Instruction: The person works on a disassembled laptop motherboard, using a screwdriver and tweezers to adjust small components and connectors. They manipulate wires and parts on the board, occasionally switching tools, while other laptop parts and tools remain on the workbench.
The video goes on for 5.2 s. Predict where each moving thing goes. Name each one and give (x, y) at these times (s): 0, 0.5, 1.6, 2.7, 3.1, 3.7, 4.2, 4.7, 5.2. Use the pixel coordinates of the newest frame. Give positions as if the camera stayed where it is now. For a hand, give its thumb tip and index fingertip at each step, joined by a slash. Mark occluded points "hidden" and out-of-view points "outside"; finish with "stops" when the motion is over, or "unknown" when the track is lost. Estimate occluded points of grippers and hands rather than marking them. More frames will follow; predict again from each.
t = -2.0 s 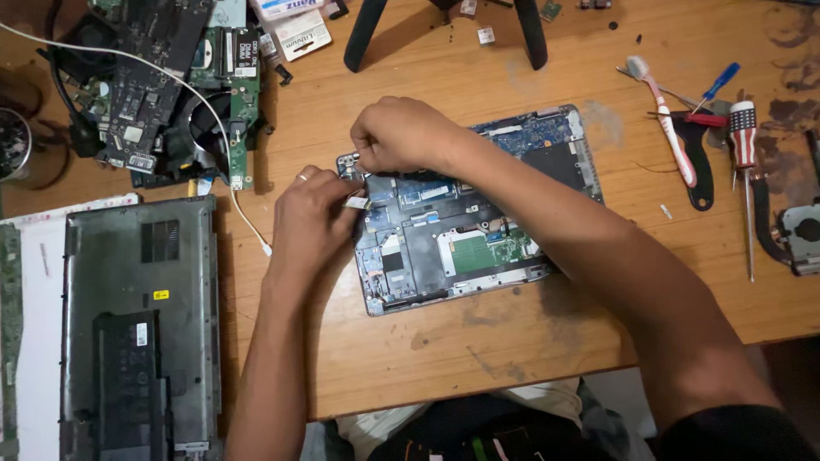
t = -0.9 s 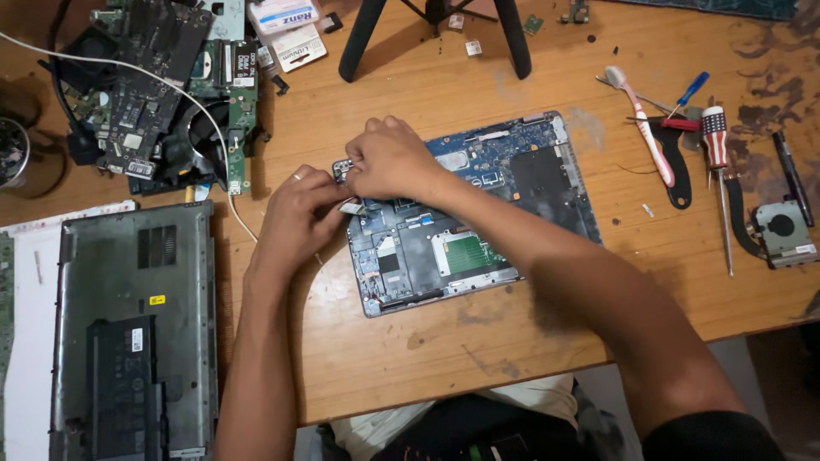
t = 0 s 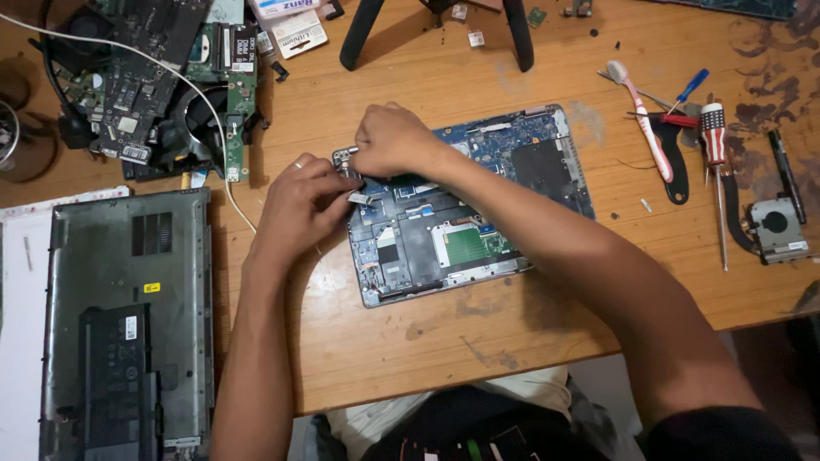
small wireless card with antenna wires: (361, 199) (371, 197) (373, 206) (372, 213) hidden hidden hidden hidden hidden
left hand: (348, 199)/(357, 184) (355, 198)/(361, 186) (357, 195)/(361, 174) (349, 174)/(347, 170) (359, 188)/(351, 187) (355, 176)/(345, 186) (358, 170)/(350, 179) (357, 179)/(351, 182) (359, 187)/(351, 188)
right hand: (366, 160)/(382, 161) (355, 157)/(362, 149) (376, 235)/(380, 191) (391, 215)/(372, 206) (393, 215)/(372, 207) (392, 221)/(374, 210) (385, 220)/(370, 211) (391, 217)/(372, 207) (395, 217)/(375, 207)

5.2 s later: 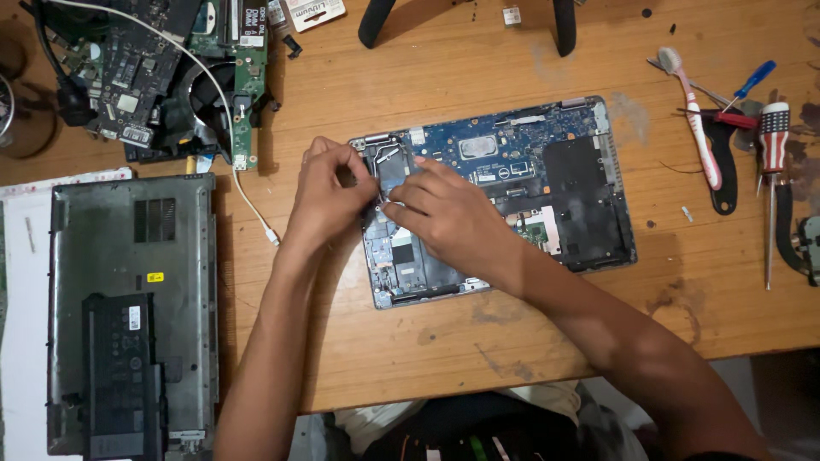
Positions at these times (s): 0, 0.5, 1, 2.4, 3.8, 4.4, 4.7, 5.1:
left hand: (370, 181)/(362, 182) (372, 181)/(364, 176) (368, 184)/(363, 178) (384, 227)/(388, 196) (388, 224)/(381, 193) (387, 222)/(381, 194) (384, 220)/(382, 190) (391, 220)/(383, 174)
right hand: (409, 219)/(387, 208) (410, 218)/(388, 207) (398, 219)/(389, 207) (403, 217)/(404, 209) (423, 223)/(403, 209) (424, 228)/(404, 213) (426, 237)/(395, 220) (438, 208)/(408, 194)

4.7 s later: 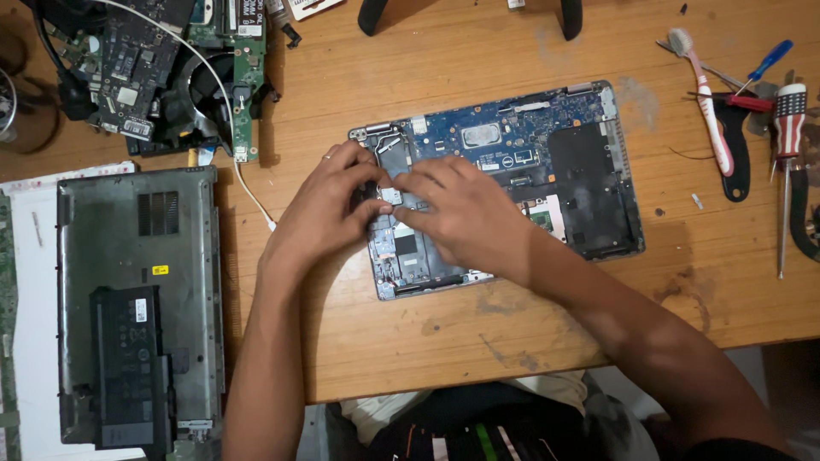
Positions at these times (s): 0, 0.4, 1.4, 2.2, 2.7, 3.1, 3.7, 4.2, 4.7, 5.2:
left hand: (387, 211)/(385, 181) (394, 211)/(385, 164) (388, 202)/(380, 161) (374, 183)/(373, 165) (371, 178)/(371, 167) (370, 168)/(371, 160) (365, 165)/(366, 157) (367, 167)/(366, 159) (367, 165)/(364, 156) (368, 162)/(367, 151)
right hand: (429, 229)/(397, 211) (441, 199)/(410, 185) (408, 218)/(396, 196) (405, 222)/(396, 197) (404, 225)/(393, 194) (484, 182)/(489, 160) (744, 203)/(754, 198) (730, 203)/(733, 199) (727, 201)/(735, 206) (737, 186)/(742, 195)

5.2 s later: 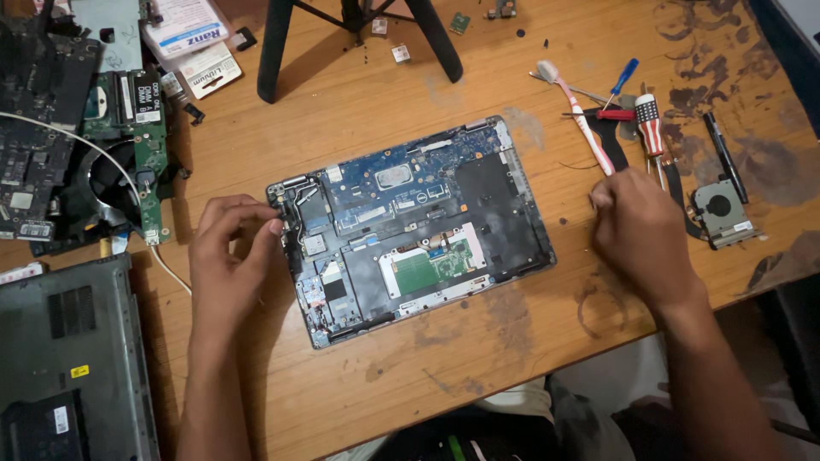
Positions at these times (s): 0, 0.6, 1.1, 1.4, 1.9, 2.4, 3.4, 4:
small silver metal bracket: hidden (386, 238) (373, 246) hidden hidden hidden (372, 250) (374, 250)
stars-and-stripes screwdriver: (655, 152) (655, 152) (655, 152) (655, 152) (656, 153) (740, 79) (510, 239) (498, 269)
left hand: (276, 223)/(273, 212) (368, 254)/(368, 234) (365, 254)/(369, 251) (347, 250)/(348, 252) (316, 242)/(311, 235) (310, 239)/(308, 234) (354, 257)/(358, 240) (355, 258)/(361, 238)
right hand: (598, 188)/(604, 194) (388, 227)/(383, 238) (376, 245)/(378, 243) (435, 200)/(440, 195) (654, 210)/(681, 218) (737, 164)/(725, 170) (391, 247)/(394, 251) (377, 262)/(384, 253)

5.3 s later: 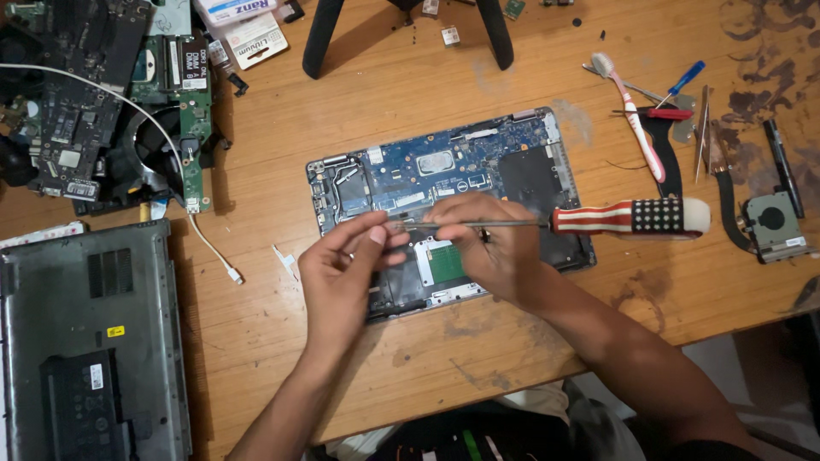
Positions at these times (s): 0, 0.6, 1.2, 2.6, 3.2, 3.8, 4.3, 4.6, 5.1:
small silver metal bracket: (396, 227) (392, 221) (342, 203) hidden hidden hidden hidden hidden hidden
stars-and-stripes screwdriver: (566, 220) (516, 179) (399, 125) (352, 164) (294, 189) (294, 188) (293, 176) (311, 191) (322, 200)
left hand: (378, 232)/(388, 216) (278, 196)/(275, 185) (387, 284)/(348, 237) (404, 291)/(342, 230) (276, 230)/(274, 227) (332, 235)/(331, 216) (330, 236)/(329, 216) (326, 240)/(329, 218) (321, 242)/(325, 225)
right hand: (441, 231)/(444, 222) (426, 208)/(417, 214) (359, 181)/(358, 187) (341, 217)/(343, 218) (318, 235)/(333, 216) (319, 230)/(339, 216) (316, 231)/(329, 210) (314, 245)/(327, 213) (306, 245)/(337, 219)

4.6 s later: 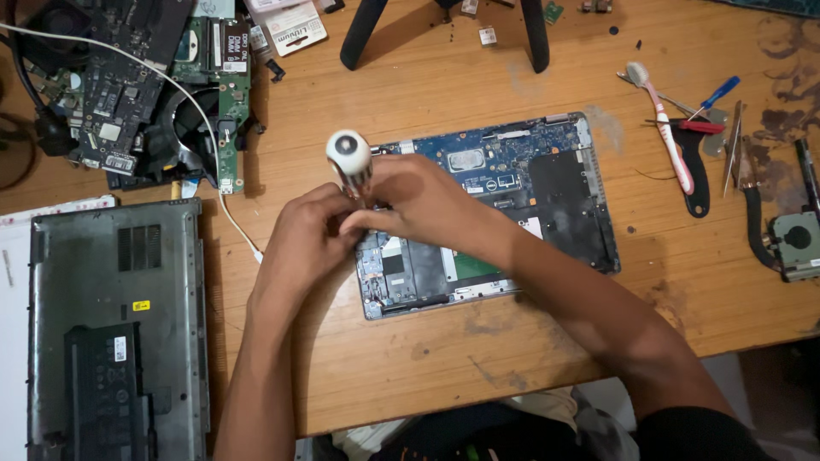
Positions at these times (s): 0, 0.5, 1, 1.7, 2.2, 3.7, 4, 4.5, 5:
right hand: (348, 233)/(362, 203) (339, 233)/(370, 209) (338, 227)/(367, 212) (355, 207)/(345, 195) (368, 200)/(360, 191) (337, 230)/(350, 198) (336, 224)/(349, 194) (360, 211)/(351, 197) (356, 209)/(352, 192)

